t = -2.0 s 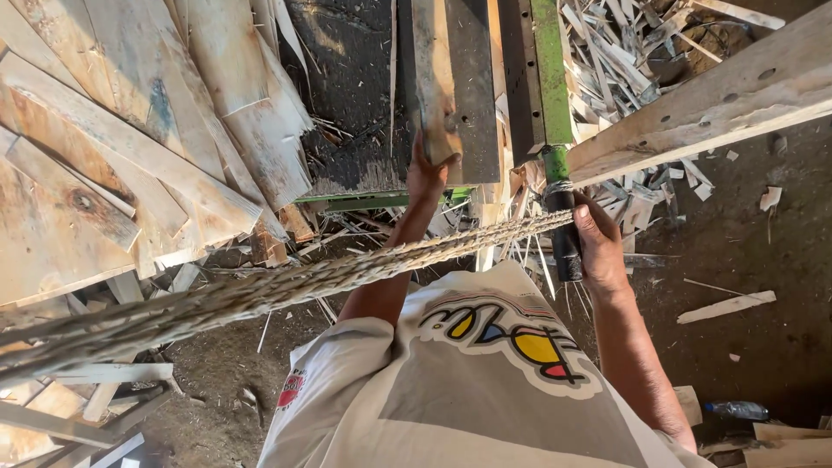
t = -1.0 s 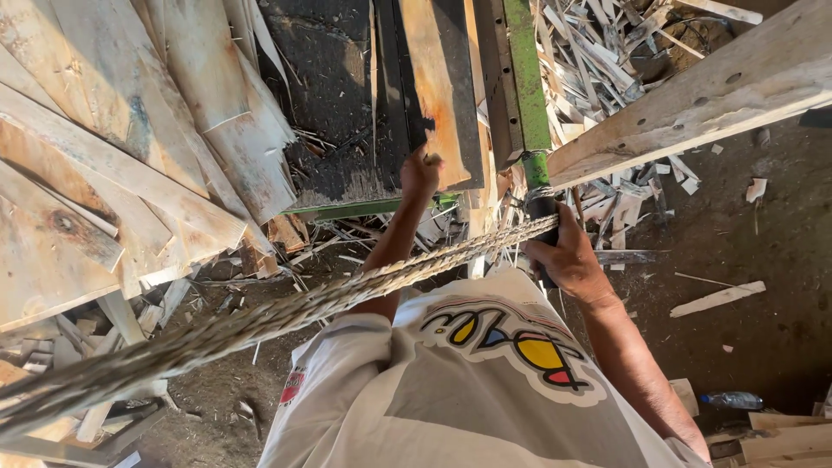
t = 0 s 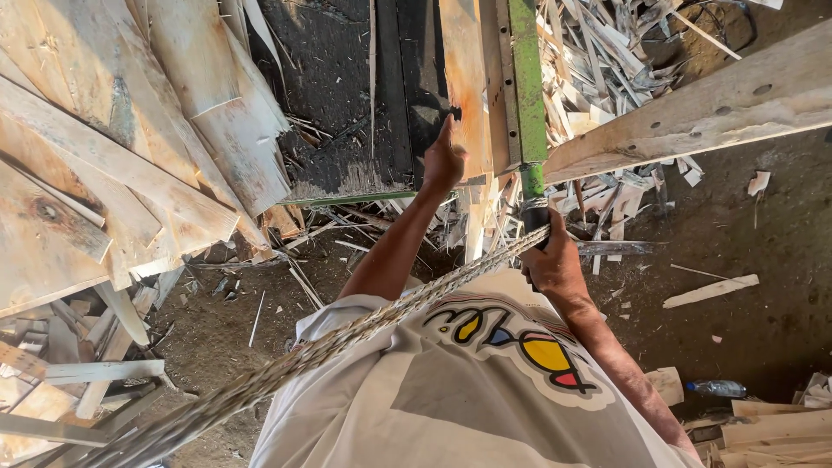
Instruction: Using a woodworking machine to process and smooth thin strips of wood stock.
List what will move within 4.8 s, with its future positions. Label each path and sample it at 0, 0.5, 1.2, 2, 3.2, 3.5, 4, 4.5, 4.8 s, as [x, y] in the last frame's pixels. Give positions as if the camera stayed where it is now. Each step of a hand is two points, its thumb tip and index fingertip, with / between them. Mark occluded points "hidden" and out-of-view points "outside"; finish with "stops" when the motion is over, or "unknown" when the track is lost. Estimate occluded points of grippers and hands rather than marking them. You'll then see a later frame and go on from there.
green cutter lever with black handle: [530, 120] [523, 124] [514, 130] [564, 157] [564, 157] [564, 157] [564, 157] [561, 128] [543, 130]
narrow wood veneer strip: [467, 85] [474, 87] [478, 100] [449, 139] [397, 145] [410, 150] [346, 152] [370, 111] [372, 105]
left hand: [460, 152]/[444, 112] [458, 137]/[454, 98] [469, 140]/[454, 95] [445, 221]/[443, 209] [433, 225]/[432, 220] [438, 221]/[440, 214] [343, 158]/[341, 146] [385, 112]/[378, 110] [387, 110]/[383, 109]
right hand: [527, 251]/[535, 212] [518, 238]/[531, 212] [517, 229]/[530, 214] [518, 235]/[504, 235] [520, 270]/[544, 255] [474, 261]/[469, 247] [566, 200]/[572, 183] [555, 252]/[562, 207] [549, 272]/[552, 208]

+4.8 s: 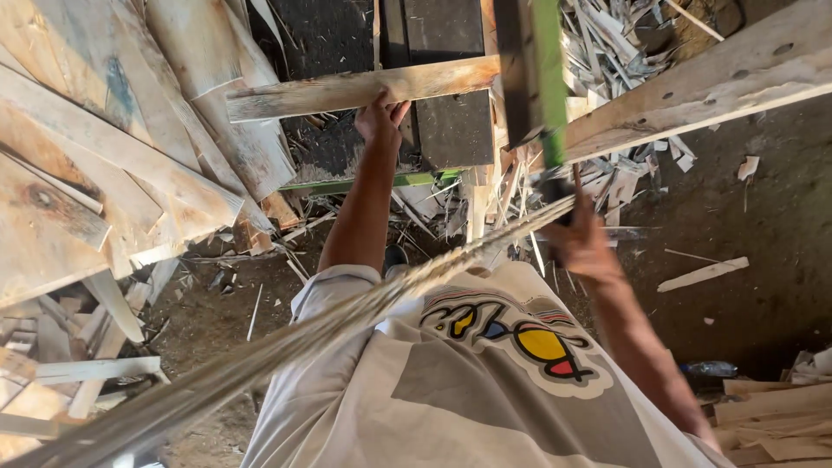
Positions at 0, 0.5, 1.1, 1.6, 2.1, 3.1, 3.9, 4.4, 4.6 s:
green cutter lever with black handle: [550, 91] [541, 108] [536, 107] [571, 134] [571, 134] [571, 134] [571, 134] [565, 123] [569, 129]
narrow wood veneer strip: [367, 88] [357, 88] [344, 159] [347, 124] [370, 165] [374, 159] [368, 184] [344, 147] [369, 122]
left hand: [382, 93]/[378, 93] [373, 96]/[367, 91] [362, 203]/[348, 185] [363, 189]/[360, 190] [341, 198]/[351, 181] [295, 201]/[288, 189] [304, 200]/[292, 182] [314, 169]/[306, 160] [349, 142]/[328, 132]
right hand: [552, 242]/[552, 180] [537, 222]/[538, 206] [569, 199]/[544, 190] [432, 260]/[430, 244] [494, 164]/[479, 152] [492, 168]/[477, 165] [465, 195]/[475, 181] [582, 196]/[552, 180] [549, 226]/[557, 175]

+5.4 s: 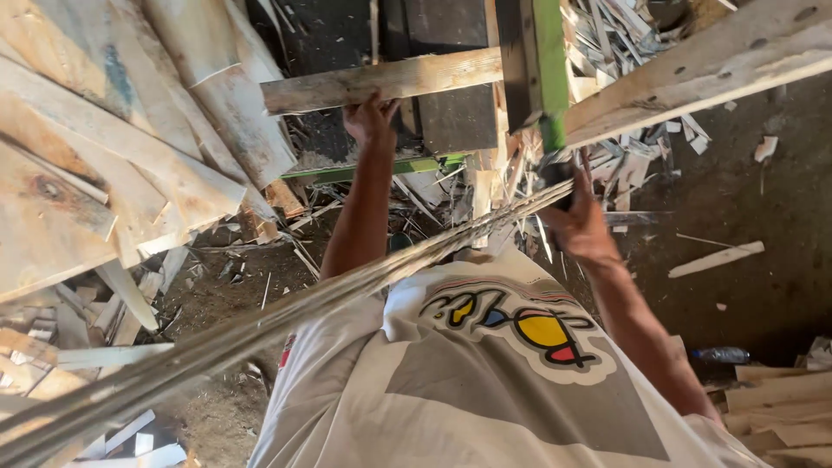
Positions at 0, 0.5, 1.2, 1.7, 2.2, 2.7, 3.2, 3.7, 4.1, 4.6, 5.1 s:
green cutter lever with black handle: [553, 85] [525, 80] [539, 91] [497, 26] stops
narrow wood veneer strip: [383, 82] [341, 117] [215, 134] [103, 149] stops
left hand: [375, 91]/[351, 87] [325, 125]/[301, 122] [269, 128]/[242, 115] [380, 97]/[345, 88] [390, 97]/[352, 88] [390, 95]/[350, 88] [390, 99]/[349, 93] [389, 111]/[352, 102] [393, 115]/[357, 104] [373, 127]/[352, 122] [336, 187]/[356, 195]
right hand: [548, 225]/[560, 165] [527, 206]/[531, 185] [542, 213]/[534, 193] [477, 167]/[474, 156] [450, 122]/[455, 117] [440, 76]/[443, 75] [453, 73]/[451, 74] [502, 68]/[479, 81] outside outside [591, 56]/[580, 55]

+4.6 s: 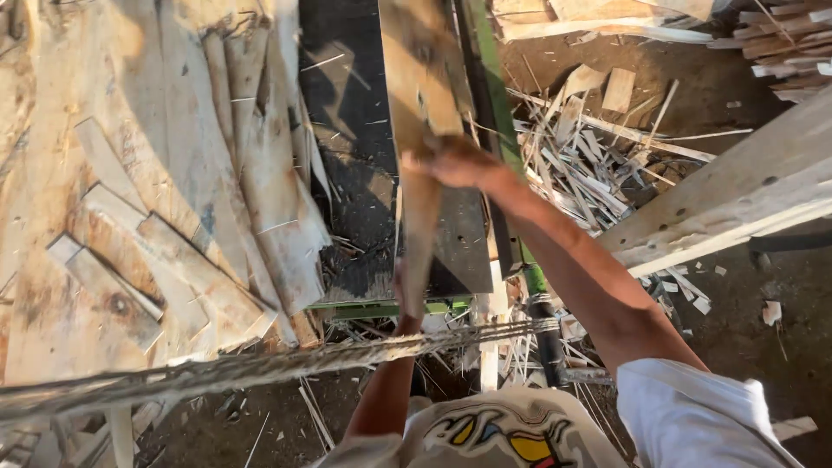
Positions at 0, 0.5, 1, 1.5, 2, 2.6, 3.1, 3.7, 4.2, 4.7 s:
wide split veneer sheet with knot hole: [422, 97] [412, 113] [408, 112] [412, 128] [407, 103] [428, 154] [430, 163] stops
left hand: [419, 263]/[402, 257] [382, 312]/[398, 320] [405, 292]/[406, 287] [431, 313]/[433, 308] [366, 251]/[360, 242] [429, 229]/[419, 225] [442, 255]/[440, 249] [441, 257]/[435, 250] [440, 260]/[437, 257] [433, 251]/[431, 259]
right hand: [407, 164]/[424, 142] [598, 221]/[589, 220] [501, 346]/[496, 337] [403, 281]/[425, 255] [466, 281]/[465, 267] [511, 323]/[502, 319] [507, 347]/[506, 338] [505, 350]/[503, 347] [502, 348]/[505, 348] [508, 346]/[515, 352]

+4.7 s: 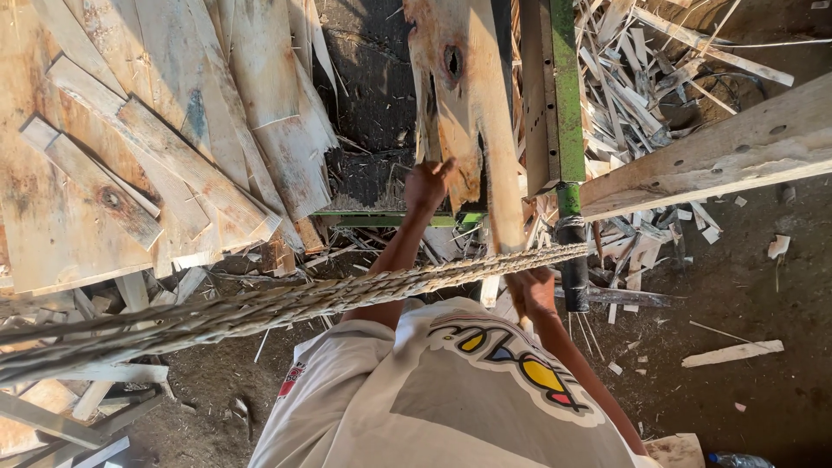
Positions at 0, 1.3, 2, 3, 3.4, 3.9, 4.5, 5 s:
green cutter lever with black handle: [569, 130] [569, 130] [569, 130] [569, 130] [569, 130] [569, 130] [539, 119] [522, 96]
wide split veneer sheet with knot hole: [456, 65] [454, 74] [461, 74] [459, 73] [459, 73] [465, 63] [468, 68] [468, 50]
left hand: [448, 164]/[445, 174] [468, 169]/[453, 164] [464, 159]/[455, 147] [459, 164]/[441, 141] [458, 164]/[442, 141] [460, 163]/[447, 136] [462, 159]/[452, 133] [461, 128]/[453, 107]
right hand: [515, 270]/[520, 277] [500, 269]/[500, 268] [506, 269]/[507, 264] [503, 271]/[502, 268] [504, 271]/[502, 266] [507, 276]/[506, 271] [575, 231]/[557, 215] [533, 241]/[544, 212]

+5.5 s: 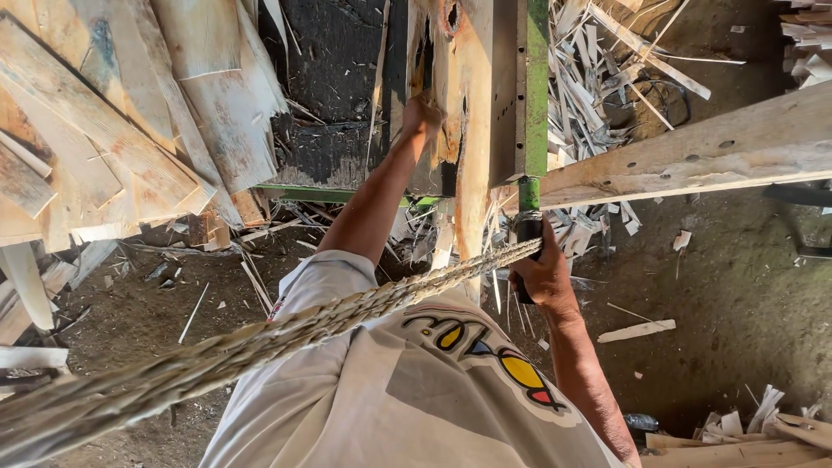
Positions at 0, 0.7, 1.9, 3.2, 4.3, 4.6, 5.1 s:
green cutter lever with black handle: [534, 126] [541, 133] [532, 134] [541, 133] [534, 130] [526, 135] [506, 151]
wide split veneer sheet with knot hole: [455, 29] [461, 41] [456, 40] [452, 46] [451, 40] [452, 43] [457, 48]
left hand: [437, 113]/[433, 89] [436, 131]/[441, 120] [439, 131]/[439, 114] [432, 132]/[432, 105] [435, 133]/[432, 106] [436, 136]/[432, 109] [436, 135]/[432, 119]
right hand: [514, 257]/[525, 216] [521, 262]/[528, 223] [516, 261]/[530, 217] [513, 261]/[528, 228] [508, 258]/[529, 216] [499, 255]/[521, 217] [488, 255]/[497, 240]

